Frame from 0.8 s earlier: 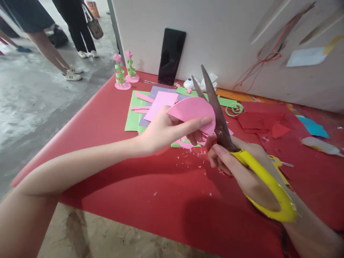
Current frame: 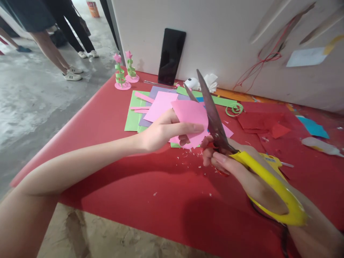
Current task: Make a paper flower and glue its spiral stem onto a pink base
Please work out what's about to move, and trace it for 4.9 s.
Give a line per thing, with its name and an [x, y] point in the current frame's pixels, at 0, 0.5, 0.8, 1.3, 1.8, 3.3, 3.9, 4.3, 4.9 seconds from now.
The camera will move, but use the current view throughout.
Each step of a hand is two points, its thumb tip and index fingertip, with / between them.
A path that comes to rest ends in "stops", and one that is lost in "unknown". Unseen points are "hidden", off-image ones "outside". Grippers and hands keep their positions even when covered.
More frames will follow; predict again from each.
pink paper circle: [192, 118] [190, 115] [193, 118] [192, 118] [195, 129] [190, 104] [191, 112] [192, 114] [192, 116]
scissors with yellow and red handles: [218, 137] [217, 137] [218, 136] [218, 135] [227, 128] [208, 141] [214, 140] stops
left hand: [205, 127]/[192, 136] [201, 124]/[185, 136] [205, 129]/[194, 137] [206, 128]/[187, 137] [208, 141]/[191, 150] [200, 100]/[174, 127] [211, 108]/[182, 136] [207, 111]/[186, 137] [213, 111]/[187, 137]
right hand: [211, 149]/[205, 154] [210, 148]/[206, 156] [208, 147]/[203, 155] [209, 147]/[206, 156] [213, 141]/[209, 148] [198, 154]/[190, 154] [200, 152]/[191, 153] [202, 152]/[192, 156] [201, 152]/[194, 158]

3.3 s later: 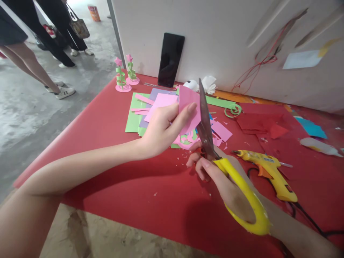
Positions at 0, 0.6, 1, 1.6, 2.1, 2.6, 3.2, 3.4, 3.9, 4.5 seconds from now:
pink paper circle: [189, 106] [190, 114] [191, 116] [191, 117] [191, 118] [191, 118] [190, 114] [189, 114] [185, 112] [191, 142]
scissors with yellow and red handles: [207, 142] [212, 141] [215, 140] [214, 140] [214, 141] [213, 141] [216, 141] [215, 141] [212, 140] [226, 126]
left hand: [199, 103]/[173, 129] [209, 110]/[181, 137] [205, 113]/[186, 138] [210, 113]/[187, 137] [207, 116]/[187, 137] [207, 116]/[186, 137] [209, 116]/[181, 133] [208, 115]/[184, 135] [206, 115]/[185, 137] [199, 150]/[175, 149]
right hand: [197, 155]/[189, 154] [199, 152]/[190, 154] [201, 152]/[191, 157] [201, 153]/[194, 158] [199, 153]/[195, 161] [202, 152]/[198, 167] [203, 149]/[200, 160] [202, 149]/[200, 158] [202, 150]/[201, 158] [203, 143]/[203, 146]

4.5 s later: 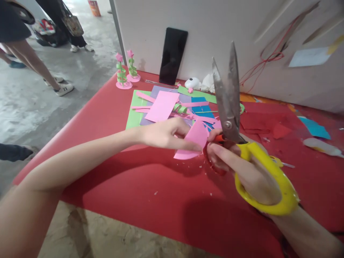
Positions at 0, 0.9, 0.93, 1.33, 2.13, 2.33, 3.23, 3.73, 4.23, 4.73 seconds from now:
pink paper circle: [193, 140] [196, 110] [195, 109] [194, 110] [194, 113] stops
scissors with yellow and red handles: [230, 125] [221, 136] [220, 136] [214, 138] [217, 136] [217, 137] [216, 137] [216, 137] stops
left hand: [201, 149]/[177, 148] [210, 99]/[185, 129] [211, 98]/[185, 128] [213, 99]/[184, 128] [214, 103]/[183, 129] [214, 106]/[183, 131] [218, 105]/[178, 126] [215, 105]/[176, 125] [209, 106]/[176, 123] [209, 105]/[185, 126]
right hand: [206, 142]/[205, 145] [204, 152]/[195, 150] [204, 153]/[195, 151] [202, 154]/[195, 153] [204, 151]/[194, 154] [205, 151]/[195, 155] [204, 150]/[200, 161] [205, 149]/[197, 154] [204, 146]/[199, 157] [204, 149]/[196, 155]

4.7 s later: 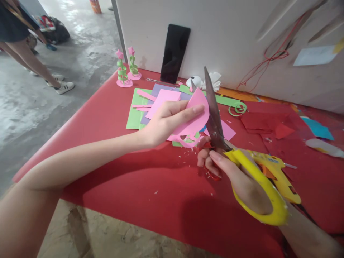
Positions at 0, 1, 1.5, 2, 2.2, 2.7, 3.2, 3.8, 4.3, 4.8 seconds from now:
pink paper circle: [195, 113] [195, 117] [209, 126] [218, 125] [214, 130] [200, 111] [193, 101] [189, 107] stops
scissors with yellow and red handles: [216, 135] [217, 135] [232, 117] [245, 114] [240, 117] [222, 129] [221, 134] [221, 135] stops
left hand: [212, 104]/[187, 125] [213, 109]/[185, 128] [208, 130]/[214, 130] [198, 118]/[201, 113] [216, 132]/[198, 147] [227, 126]/[199, 144] [218, 112]/[207, 127] [220, 112]/[205, 134] [220, 112]/[201, 134] [215, 113]/[203, 134]
right hand: [205, 148]/[197, 155] [208, 147]/[206, 161] [217, 127]/[224, 164] [220, 131]/[234, 160] [213, 135]/[237, 162] [207, 145]/[199, 144] [209, 147]/[199, 142] [208, 148]/[199, 146] [209, 149]/[202, 150] [206, 148]/[201, 153]

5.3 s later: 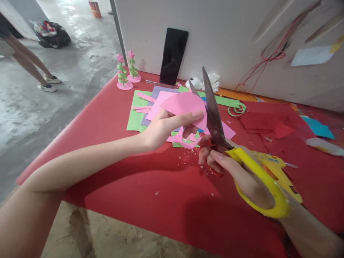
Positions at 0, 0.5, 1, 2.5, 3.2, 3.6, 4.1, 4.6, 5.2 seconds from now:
pink paper circle: [186, 106] [188, 108] [191, 113] [189, 111] [199, 132] [202, 129] [203, 131] [209, 133] [207, 134]
scissors with yellow and red handles: [217, 133] [216, 136] [218, 137] [217, 137] [230, 125] [231, 122] [230, 122] [246, 115] [236, 109]
left hand: [206, 111]/[190, 131] [207, 111]/[192, 129] [210, 118]/[201, 135] [208, 119]/[200, 128] [212, 146]/[206, 149] [217, 147]/[210, 147] [220, 134]/[208, 151] [196, 147]/[197, 153] [200, 127]/[189, 135]
right hand: [206, 147]/[201, 150] [205, 148]/[198, 152] [206, 149]/[203, 158] [206, 148]/[203, 155] [212, 141]/[222, 167] [216, 136]/[227, 172] [213, 145]/[209, 146] [228, 128]/[233, 142] [223, 122]/[232, 137]

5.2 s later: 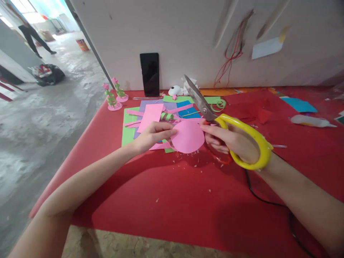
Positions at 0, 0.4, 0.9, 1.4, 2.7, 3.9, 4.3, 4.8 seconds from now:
pink paper circle: [188, 136] [191, 141] [180, 144] [164, 173] [160, 175] [162, 175] [163, 175] [158, 174]
scissors with yellow and red handles: [205, 110] [200, 107] [191, 111] stops
left hand: [179, 132]/[173, 140] [185, 139]/[178, 146] [169, 147]/[169, 147] [153, 178]/[158, 177] [149, 183]/[152, 184] [146, 186]/[150, 186] [146, 186]/[151, 185] [149, 192]/[162, 181]
right hand: [198, 123]/[209, 134] [202, 109]/[207, 109] [188, 119]/[191, 132] [163, 167]/[169, 166] [166, 167]/[167, 168] [166, 171]/[171, 176] [173, 169]/[176, 173] [168, 163]/[172, 167]

